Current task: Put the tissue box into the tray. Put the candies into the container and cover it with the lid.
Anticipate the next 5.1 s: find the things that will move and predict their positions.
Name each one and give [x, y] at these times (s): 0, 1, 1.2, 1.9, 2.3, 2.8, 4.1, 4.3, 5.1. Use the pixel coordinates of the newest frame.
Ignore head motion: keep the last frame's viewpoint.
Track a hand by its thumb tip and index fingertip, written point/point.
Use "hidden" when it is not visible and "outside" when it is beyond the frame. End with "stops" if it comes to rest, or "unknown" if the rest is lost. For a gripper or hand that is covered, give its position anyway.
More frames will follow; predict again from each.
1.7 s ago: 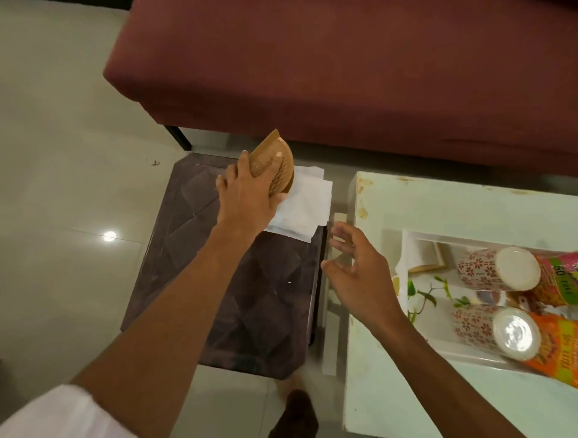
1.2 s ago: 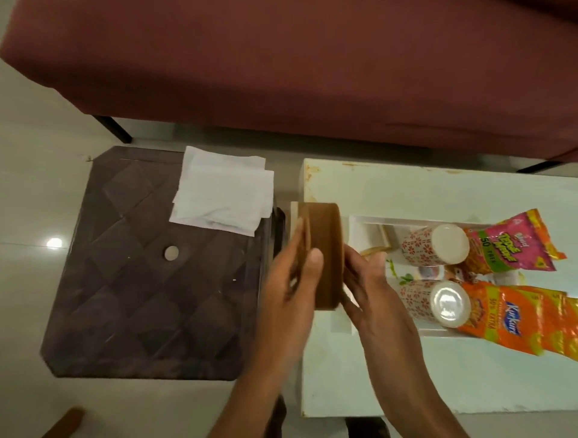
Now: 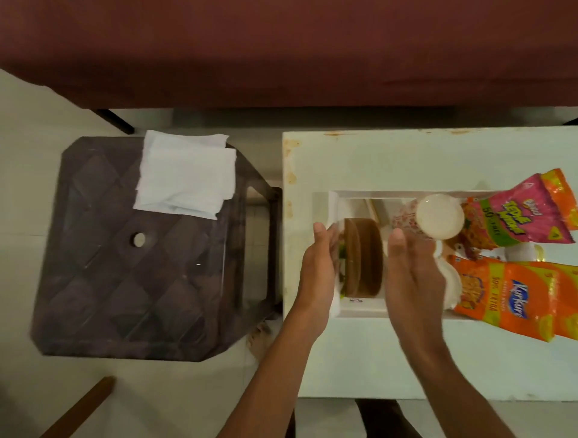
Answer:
brown wooden tissue holder: [360, 257] [360, 257] [360, 257] [360, 257] [360, 257] [360, 257] [360, 257] [372, 260] [386, 264]
white paper tissues: [185, 174] [191, 174] [189, 174] [236, 186] [339, 216] [373, 233] [350, 245] [351, 245] [370, 248]
white serving tray: [429, 255] [429, 255] [429, 255] [429, 255] [429, 255] [429, 255] [415, 258] [410, 258] [426, 261]
left hand: [319, 225]/[339, 220] [160, 164]/[148, 169] [158, 166]/[149, 176] [215, 190]/[195, 171] [351, 218]/[317, 193] [391, 240]/[367, 212] [339, 256]/[325, 249] [334, 252]/[322, 241] [340, 248]/[328, 237]
right hand: [400, 230]/[380, 226] [206, 172]/[233, 162] [199, 169]/[221, 158] [233, 201]/[250, 185] [307, 262]/[334, 237] [374, 275]/[381, 255] [570, 251]/[552, 243] [549, 248]/[529, 242] [573, 255]/[550, 245]

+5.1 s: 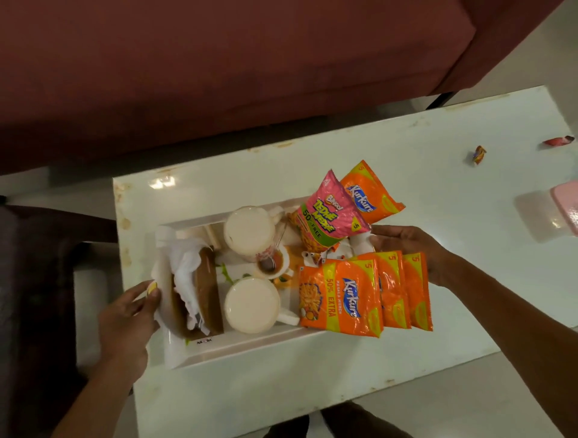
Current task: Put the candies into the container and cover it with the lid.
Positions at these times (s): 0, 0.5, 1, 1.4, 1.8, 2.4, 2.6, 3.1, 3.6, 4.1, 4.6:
brown wooden tissue holder: [201, 294] [297, 267] [358, 255] [354, 261] stops
white paper tissues: [187, 281] [284, 255] [347, 245] stops
white serving tray: [266, 275] [345, 257] [397, 242] [390, 249] [393, 250] [388, 248] stops
clear plastic container: [567, 210] [567, 210] [567, 210] [567, 210] [567, 210] [567, 210] [567, 210] outside outside outside outside
pink container lid: [570, 204] [570, 204] [570, 204] [570, 204] [570, 204] [570, 204] [570, 204] outside outside outside [547, 199]
right hand: [372, 240]/[363, 233] [492, 211]/[471, 204] [513, 206]/[490, 199] [497, 214]/[478, 209] [513, 218]/[496, 219] outside [576, 245]/[569, 175] outside outside outside [545, 231]/[543, 175]

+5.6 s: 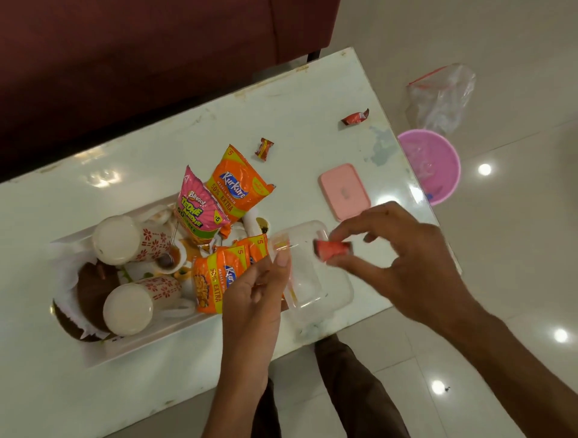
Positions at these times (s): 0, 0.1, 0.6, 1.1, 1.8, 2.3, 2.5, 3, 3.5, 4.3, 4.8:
clear plastic container: [312, 274] [317, 273] [311, 263] [279, 248] [260, 263] [247, 280] [244, 280] [223, 263] [240, 266] [288, 282] [290, 285]
pink container lid: [345, 192] [345, 192] [345, 192] [345, 192] [345, 192] [345, 192] [345, 192] [345, 192] [345, 192] [341, 193] [323, 282]
red wrapped candy: [332, 250] [317, 258] [295, 234] [262, 222] [237, 241] [224, 257] [221, 257] [199, 242] [220, 239] [269, 258] [273, 262]
red wrapped candy: [355, 118] [355, 118] [355, 118] [349, 130] [262, 265] [235, 278] [231, 278] [211, 259] [231, 260] [279, 280] [286, 284]
small brown and gold candy: [264, 149] [264, 149] [264, 149] [264, 149] [264, 149] [264, 149] [264, 149] [291, 146] [259, 281] [295, 305] [301, 310]
left hand: [283, 252]/[288, 247] [292, 251]/[300, 253] [276, 245]/[287, 241] [243, 228]/[258, 230] [221, 248]/[243, 238] [206, 276]/[227, 256] [197, 281]/[220, 259] [180, 254]/[199, 241] [198, 258]/[219, 238] [256, 277]/[270, 256] [270, 276]/[280, 259]
right hand: [327, 261]/[331, 236] [312, 270]/[311, 248] [361, 147]/[363, 135] [361, 131]/[353, 125] [269, 285]/[266, 247] [299, 147]/[302, 143] [275, 143]/[265, 130] [292, 152]/[288, 147] [274, 306]/[261, 272] [326, 221]/[359, 188] [303, 353]/[347, 260]

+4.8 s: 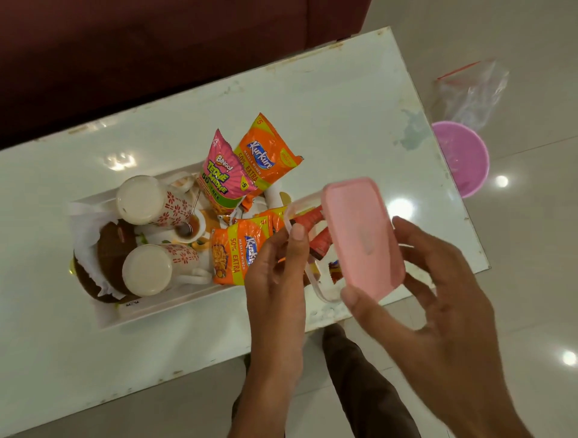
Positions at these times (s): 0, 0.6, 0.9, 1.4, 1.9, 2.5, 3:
clear plastic container: [323, 246] [328, 253] [336, 259] [327, 241] [350, 165] [325, 191] [312, 196]
pink container lid: [363, 239] [331, 251] [338, 257] [329, 238] [352, 162] [327, 188] [315, 193]
left hand: [307, 229]/[314, 219] [295, 235]/[308, 224] [304, 234]/[315, 218] [293, 186]/[314, 235] [326, 163]/[318, 153] [257, 194]/[259, 181] [214, 241]/[219, 227]
right hand: [344, 305]/[390, 218] [321, 299]/[359, 230] [372, 208]/[334, 209] [361, 191]/[337, 196] [376, 139]/[375, 132] [339, 173]/[343, 169] [328, 171]/[335, 173]

